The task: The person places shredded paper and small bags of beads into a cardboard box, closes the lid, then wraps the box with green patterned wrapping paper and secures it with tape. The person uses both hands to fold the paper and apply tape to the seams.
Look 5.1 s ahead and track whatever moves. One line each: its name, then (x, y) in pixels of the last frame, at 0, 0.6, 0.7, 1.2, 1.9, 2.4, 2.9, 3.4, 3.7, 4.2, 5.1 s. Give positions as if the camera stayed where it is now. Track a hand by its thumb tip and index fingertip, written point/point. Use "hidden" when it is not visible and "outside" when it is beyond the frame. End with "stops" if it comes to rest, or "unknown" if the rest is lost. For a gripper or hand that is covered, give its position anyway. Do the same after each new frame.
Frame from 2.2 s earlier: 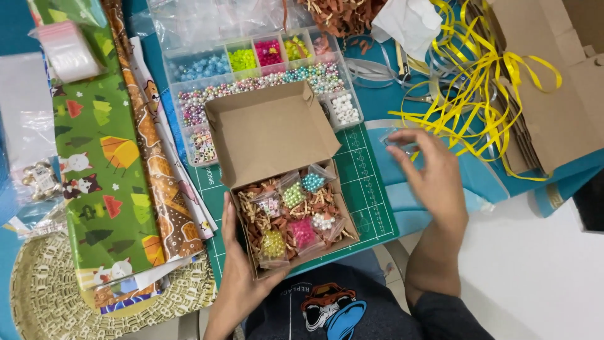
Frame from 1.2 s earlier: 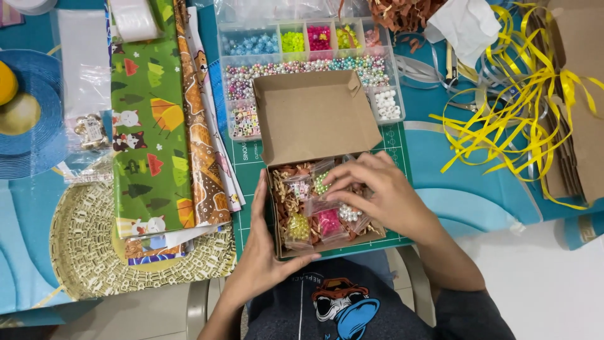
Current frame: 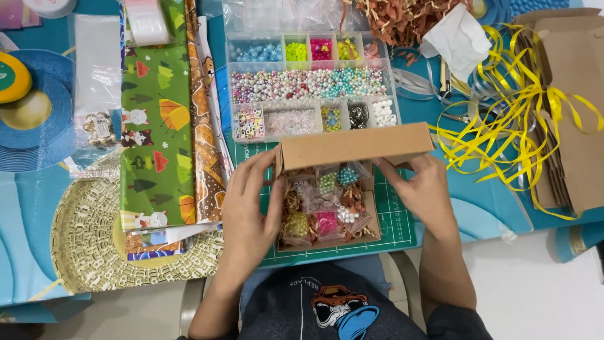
brown cardboard box: (332, 189) (339, 199) (336, 203) (325, 207) (327, 204) (331, 201) (327, 199) (326, 194) (328, 192) (329, 196) (369, 190)
left hand: (276, 181)/(277, 151) (275, 194)/(281, 161) (277, 199)/(280, 165) (267, 247)/(263, 216) (281, 251)/(261, 234) (286, 249)/(293, 238) (290, 254)/(286, 234) (339, 209)/(310, 156) (324, 203)/(308, 155) (289, 205)/(266, 162) (336, 198)/(310, 148)
right hand: (383, 162)/(383, 147) (369, 191)/(375, 162) (366, 195)/(375, 164) (391, 236)/(390, 215) (372, 245)/(395, 220) (374, 232)/(378, 221) (372, 242)/(374, 218) (337, 199)/(330, 156) (342, 197)/(338, 156) (382, 200)/(378, 165) (415, 199)/(426, 159)

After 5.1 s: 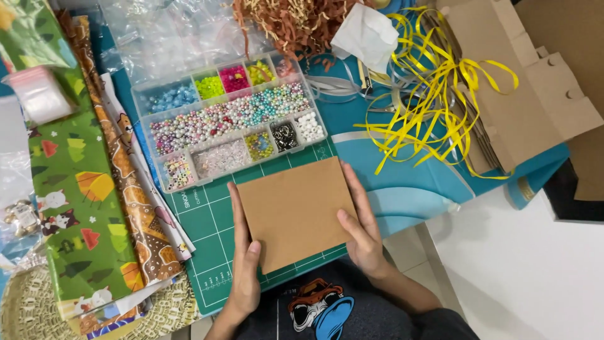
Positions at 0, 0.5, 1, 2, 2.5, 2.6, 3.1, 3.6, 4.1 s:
brown cardboard box: (297, 213) (437, 112) (438, 93) (433, 101) stops
green patterned wrapping paper: (71, 175) (71, 175) (71, 175) (71, 175) (71, 175) (71, 175) (70, 178) (22, 191) (201, 149)
pack of small zip bags with pink edge: (41, 94) (41, 94) (41, 94) (41, 94) (46, 89) (45, 89) (42, 88) (35, 105) (35, 105)
left hand: (253, 240)/(230, 188) (212, 252)/(181, 208) (222, 243)/(192, 205) (49, 150)/(24, 147) (109, 106)/(26, 81) (107, 107)/(22, 79) (55, 116)/(20, 113) outside (161, 95)/(161, 77)
right hand: (343, 209)/(348, 166) (475, 120)/(486, 92) (479, 85)/(486, 64) (298, 221)/(288, 208) (296, 220)/(286, 209) (296, 221)/(286, 210) (295, 221)/(284, 209) (295, 220)/(284, 207) (281, 232)/(275, 181)

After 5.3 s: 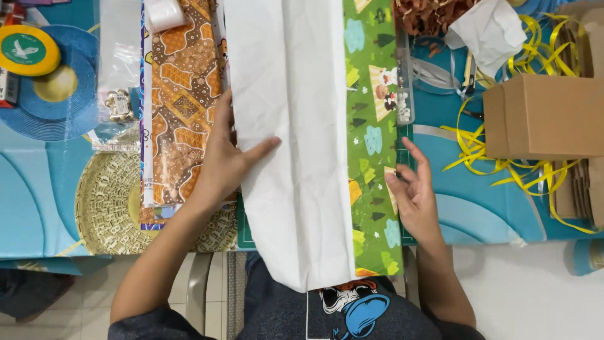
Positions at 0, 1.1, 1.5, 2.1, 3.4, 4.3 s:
brown cardboard box: (545, 117) (545, 117) (545, 117) (545, 117) (545, 117) (569, 123)
green patterned wrapping paper: (316, 146) (349, 137) (350, 147) (360, 161) (338, 165) (349, 179)
left hand: (282, 145)/(234, 81) (264, 188)/(274, 182) (246, 201)/(261, 202) (249, 217)/(263, 207) (271, 179)/(254, 171) (289, 266)/(308, 258)
right hand: (393, 178)/(408, 145) (464, 213)/(465, 207) (457, 218)/(476, 198) (439, 201)/(456, 204) outside outside

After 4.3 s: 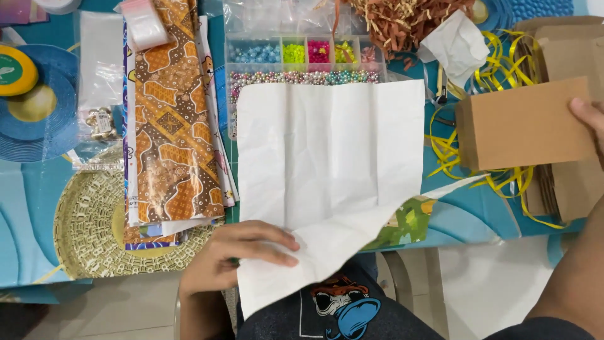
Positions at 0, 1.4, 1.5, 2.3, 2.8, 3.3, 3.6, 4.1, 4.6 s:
brown cardboard box: (527, 125) (344, 207) (343, 208) hidden hidden hidden hidden hidden hidden
green patterned wrapping paper: (328, 184) (332, 236) (332, 236) (335, 184) (333, 180) (333, 179) (333, 178) (331, 180) (327, 182)
left hand: (271, 272)/(290, 263) outside outside (249, 187)/(238, 175) (324, 233)/(306, 198) (377, 266)/(362, 188) (375, 267)/(361, 188) (358, 269)/(333, 167) (352, 264)/(331, 169)
right hand: (568, 99)/(563, 109) (378, 187)/(378, 172) (377, 189)/(383, 171) (427, 205)/(426, 201) (415, 200)/(433, 222) (387, 159)/(391, 139) (338, 154)/(345, 158) (331, 166)/(335, 171) (395, 157)/(398, 150)

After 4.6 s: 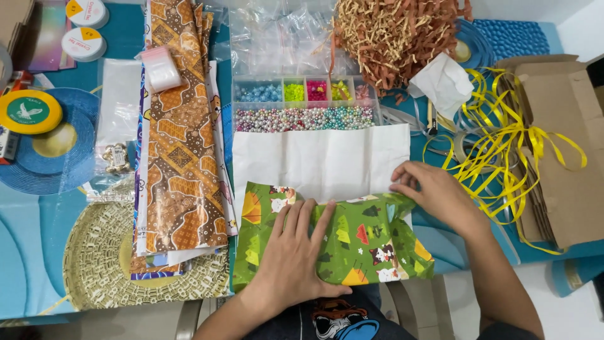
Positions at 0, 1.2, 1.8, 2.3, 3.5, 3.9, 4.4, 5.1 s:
green patterned wrapping paper: (328, 212) (322, 213) (323, 217) (323, 219) (328, 216) (330, 223) (331, 236) (333, 240)
left hand: (355, 294)/(332, 200) (227, 203)/(240, 197) (206, 220)/(223, 203) (361, 305)/(341, 206) (362, 293)/(338, 202) (362, 289)/(335, 203) (363, 284)/(335, 212) (350, 280)/(323, 250)
right hand: (392, 188)/(395, 180) (340, 293)/(319, 217) (339, 291)/(319, 219) (337, 302)/(332, 214) (326, 142)/(328, 125) (334, 179)/(347, 167) (342, 205)/(351, 208) (340, 240)/(333, 231)

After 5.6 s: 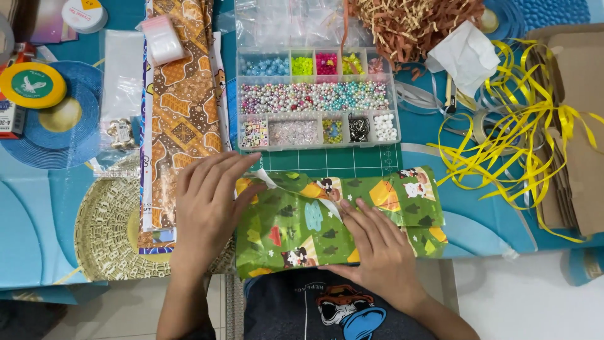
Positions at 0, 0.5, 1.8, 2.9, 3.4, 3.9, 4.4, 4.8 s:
green patterned wrapping paper: (340, 222) (337, 222) (334, 215) (335, 208) (336, 269) stops
left hand: (261, 181)/(248, 161) (236, 201)/(228, 207) (360, 285)/(352, 236) (282, 176)/(283, 146) (291, 284)/(307, 263) (319, 270)/(328, 187) (332, 272)/(334, 212) (333, 259)/(330, 228)
right hand: (315, 269)/(342, 210) (320, 265)/(341, 210) (379, 239)/(389, 203) (376, 210)/(350, 187) (353, 135)/(354, 94) (349, 108)/(355, 110) (352, 135)/(356, 134) (351, 214)/(345, 205)

